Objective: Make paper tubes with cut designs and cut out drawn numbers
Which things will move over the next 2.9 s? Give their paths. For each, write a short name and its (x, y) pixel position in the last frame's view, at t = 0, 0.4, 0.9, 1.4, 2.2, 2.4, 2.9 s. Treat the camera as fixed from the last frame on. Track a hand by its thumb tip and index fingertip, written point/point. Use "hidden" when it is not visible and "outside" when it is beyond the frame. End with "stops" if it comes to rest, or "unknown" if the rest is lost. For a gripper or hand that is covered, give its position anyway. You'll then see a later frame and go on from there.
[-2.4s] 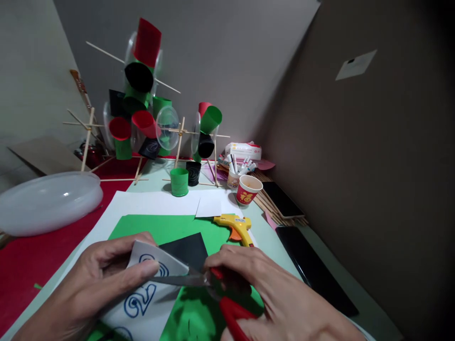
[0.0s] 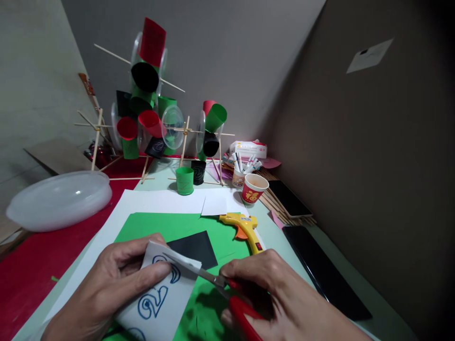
white paper with blue drawn numbers: (159, 296) (160, 299) (159, 300) (163, 308) (167, 314) (167, 312) (171, 315)
red-handled scissors: (229, 290) (224, 289) (223, 291) (221, 293) (217, 293) stops
right hand: (231, 309)/(222, 289) (218, 322)/(223, 299) (217, 315)/(214, 290) (216, 325)/(215, 296) (207, 319)/(220, 310) (206, 321)/(217, 312) (199, 330)/(217, 307)

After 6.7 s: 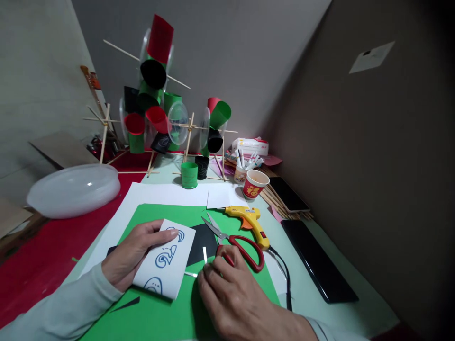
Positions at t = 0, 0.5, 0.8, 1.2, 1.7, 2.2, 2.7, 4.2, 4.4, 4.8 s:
white paper with blue drawn numbers: (166, 259) (165, 259) (165, 259) (170, 271) (183, 256) (186, 247) (179, 258) (189, 226) (177, 233) (155, 219)
short white paper trimmings: (198, 266) (193, 298) hidden hidden hidden hidden hidden hidden hidden hidden
left hand: (188, 234)/(179, 233) (187, 237)/(179, 234) (187, 238)/(178, 235) (191, 243)/(185, 244) (187, 241)/(182, 228) (182, 229)/(176, 233) (183, 234)/(177, 245) (185, 227)/(183, 217) (184, 235)/(175, 218) (171, 219)/(157, 199)
right hand: (205, 283)/(206, 292) (208, 319)/(199, 313) unknown

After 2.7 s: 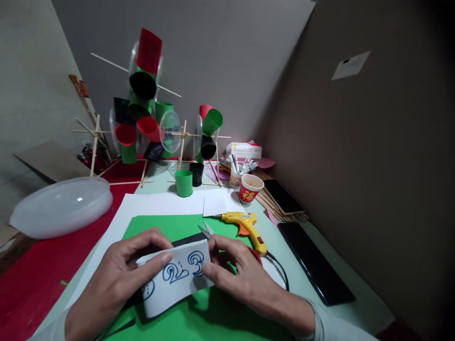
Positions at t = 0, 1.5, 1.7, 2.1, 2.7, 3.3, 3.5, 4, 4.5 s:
white paper with blue drawn numbers: (174, 275) (184, 239) (172, 247) (149, 234) (136, 226) (134, 228) (135, 228) (147, 237) (152, 240)
red-handled scissors: (215, 242) (215, 242) (215, 242) (218, 246) (218, 243) (217, 257) (220, 256) (209, 274) (208, 273)
left hand: (178, 250)/(172, 260) (180, 241)/(178, 228) (179, 248)/(170, 230) (166, 232)/(150, 211) (149, 221)/(138, 201) (151, 222)/(136, 202) (152, 222)/(136, 204) (166, 241)/(148, 208) (161, 221)/(159, 209)
right hand: (196, 270)/(207, 268) (212, 230)/(213, 242) (203, 242)/(204, 255) (215, 253)/(221, 257) (218, 257)/(223, 245) (195, 268)/(201, 265) (202, 262)/(201, 268) (184, 323)/(200, 276) (186, 310)/(200, 277)

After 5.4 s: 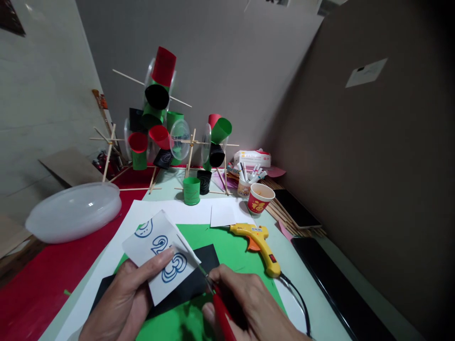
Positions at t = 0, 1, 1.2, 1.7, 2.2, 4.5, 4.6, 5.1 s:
white paper with blue drawn numbers: (160, 252) (161, 256) (162, 256) (167, 265) (171, 270) hidden hidden hidden
left hand: (177, 254)/(162, 222) (180, 268)/(163, 227) (181, 274)/(163, 229) (188, 276)/(166, 233) (189, 267)/(163, 240) unknown
right hand: (203, 311)/(213, 301) (204, 308)/(214, 311) (205, 307)/(216, 312) (201, 309)/(211, 309) (200, 307)/(215, 299) (215, 325)/(214, 300) (213, 326)/(214, 303) (206, 313)/(212, 306)

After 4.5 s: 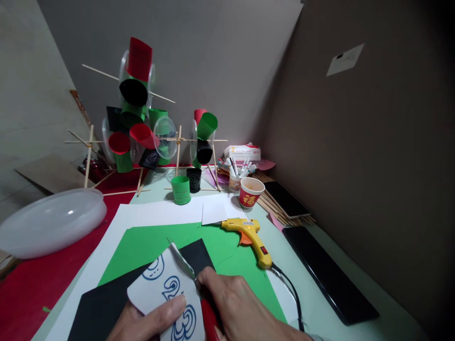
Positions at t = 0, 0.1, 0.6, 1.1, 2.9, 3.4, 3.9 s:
white paper with blue drawn numbers: hidden hidden hidden (123, 252) (147, 241) (148, 244) (152, 244)
red-handled scissors: (203, 298) (204, 299) (205, 292) (231, 250) (224, 259) stops
right hand: (206, 324)/(204, 299) (204, 325)/(204, 302) (197, 313)/(204, 304) (210, 266)/(222, 257) unknown

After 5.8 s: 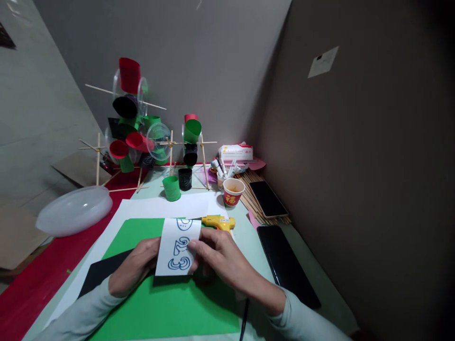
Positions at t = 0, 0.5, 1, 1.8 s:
white paper with blue drawn numbers: (178, 247) (168, 240) (155, 250) (174, 244)
right hand: (189, 240)/(188, 255) (188, 249)/(180, 250) (188, 263)/(170, 262) (186, 241)/(186, 251)

